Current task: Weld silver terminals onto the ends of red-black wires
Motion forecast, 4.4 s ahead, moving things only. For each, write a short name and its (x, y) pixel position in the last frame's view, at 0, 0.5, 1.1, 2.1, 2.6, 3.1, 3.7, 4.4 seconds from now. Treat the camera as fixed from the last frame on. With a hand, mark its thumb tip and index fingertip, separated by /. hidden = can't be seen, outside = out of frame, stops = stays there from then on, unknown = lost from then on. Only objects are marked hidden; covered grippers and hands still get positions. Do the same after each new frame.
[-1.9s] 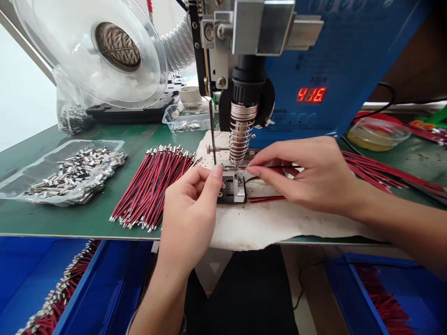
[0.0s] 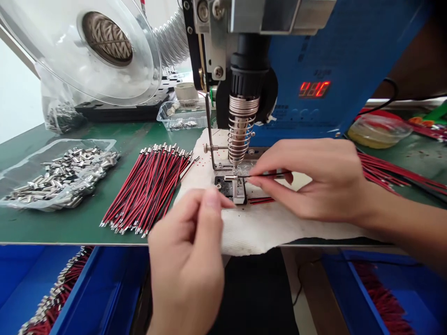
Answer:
red-black wire with silver terminal: (269, 174) (262, 215) (171, 186) hidden hidden hidden hidden hidden
red-black wire: (267, 198) (267, 198) (278, 197) (276, 190) (276, 178) (271, 173) stops
small silver terminal: hidden hidden hidden hidden hidden (134, 151) (218, 163) (219, 166)
left hand: (214, 191)/(232, 217) (276, 223)/(286, 254) (179, 179)/(172, 195) unknown
right hand: (258, 175)/(257, 189) (260, 218)/(264, 225) (269, 199)/(268, 203) (274, 189)/(272, 194) (259, 179)/(256, 182) (251, 177)/(249, 182) (250, 178)/(248, 187) (251, 175)/(246, 182)

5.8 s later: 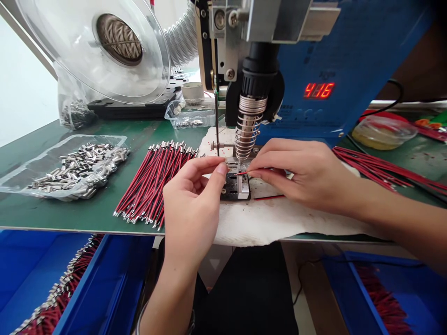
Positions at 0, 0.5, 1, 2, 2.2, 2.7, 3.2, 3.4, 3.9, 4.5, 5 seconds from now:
small silver terminal: (228, 163) (229, 163) (229, 164) (237, 168) stops
left hand: (226, 165)/(225, 163) (225, 165)/(226, 163) (225, 165)/(226, 162) (236, 169)/(234, 169) stops
right hand: (256, 171)/(248, 179) (256, 172)/(248, 175) (257, 172)/(250, 176) (255, 171)/(254, 178) (254, 172)/(254, 179) (252, 170)/(254, 177) (254, 172)/(256, 179) (255, 173)/(257, 180) (252, 170)/(254, 177) (256, 173)/(257, 180) (254, 173)/(254, 181)

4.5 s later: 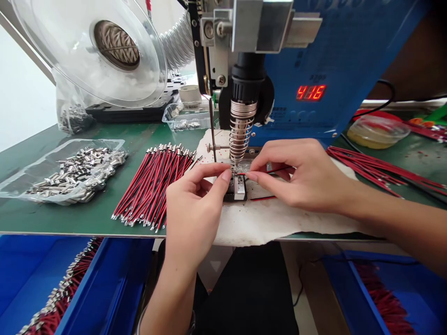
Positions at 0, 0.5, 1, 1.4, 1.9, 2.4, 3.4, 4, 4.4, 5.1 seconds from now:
right hand: (252, 174)/(253, 181) (250, 174)/(250, 182) (246, 173)/(247, 179) (248, 170)/(249, 178) (246, 172)/(248, 178) (246, 171)/(247, 179) (247, 172)/(248, 179) (246, 173)/(247, 177) (248, 174)/(243, 175) (251, 173)/(247, 181)

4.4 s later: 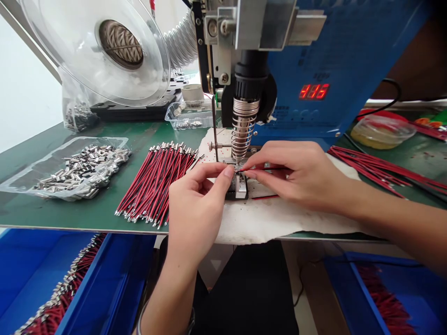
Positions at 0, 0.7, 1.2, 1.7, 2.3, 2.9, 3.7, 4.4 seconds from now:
red-black wire: (273, 168) (272, 169) (272, 168) (271, 169) (272, 169) (272, 169) (280, 178) (195, 206)
small silver terminal: (235, 170) (235, 172) (233, 171) (231, 172) (231, 172) (231, 172) (242, 169) (188, 140)
left hand: (234, 168)/(234, 171) (234, 170)/(232, 173) (229, 165)/(230, 175) (219, 162)/(225, 188) (220, 162)/(225, 189) (221, 161)/(226, 189) (238, 189)/(249, 199) (197, 180)/(194, 202)
right hand: (249, 172)/(245, 173) (252, 171)/(248, 179) (254, 171)/(247, 182) (254, 169)/(246, 180) (256, 170)/(247, 181) (255, 170)/(246, 182) (262, 174)/(267, 183) (263, 195)/(269, 197)

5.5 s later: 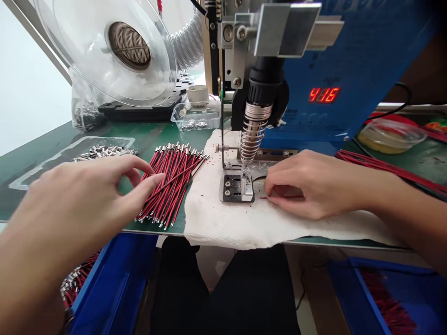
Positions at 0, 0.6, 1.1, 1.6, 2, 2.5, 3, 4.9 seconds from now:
red-black wire: (281, 197) (279, 193) (280, 191) (277, 183) (274, 184) (274, 189) (273, 188) (277, 195)
left hand: (148, 183)/(137, 182) (161, 188)/(146, 206) (117, 155)/(109, 156) (115, 162)/(107, 165) (116, 167)/(111, 170) (116, 167)/(105, 170) (112, 167)/(106, 171) (186, 167)/(180, 173)
right hand: (277, 197)/(276, 204) (271, 193)/(266, 198) (271, 191)/(268, 196) (269, 185)/(266, 188) (268, 186)/(267, 188) (260, 195)/(253, 197) (259, 195)/(256, 200) (266, 202)/(257, 205)

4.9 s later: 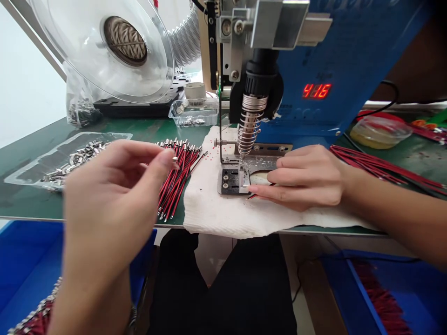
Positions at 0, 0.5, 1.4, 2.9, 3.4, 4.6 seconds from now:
red-black wire: (272, 185) (292, 178) (271, 165) stops
small silver terminal: (175, 163) (229, 162) (229, 161) (237, 165) stops
left hand: (185, 158)/(179, 164) (231, 154)/(226, 161) (229, 156)/(229, 161) (239, 161)/(235, 164) stops
right hand: (262, 193)/(254, 196) (267, 175)/(261, 179) (257, 169)/(254, 174) (254, 170)/(254, 172) (252, 168)/(257, 172) (250, 167)/(257, 173)

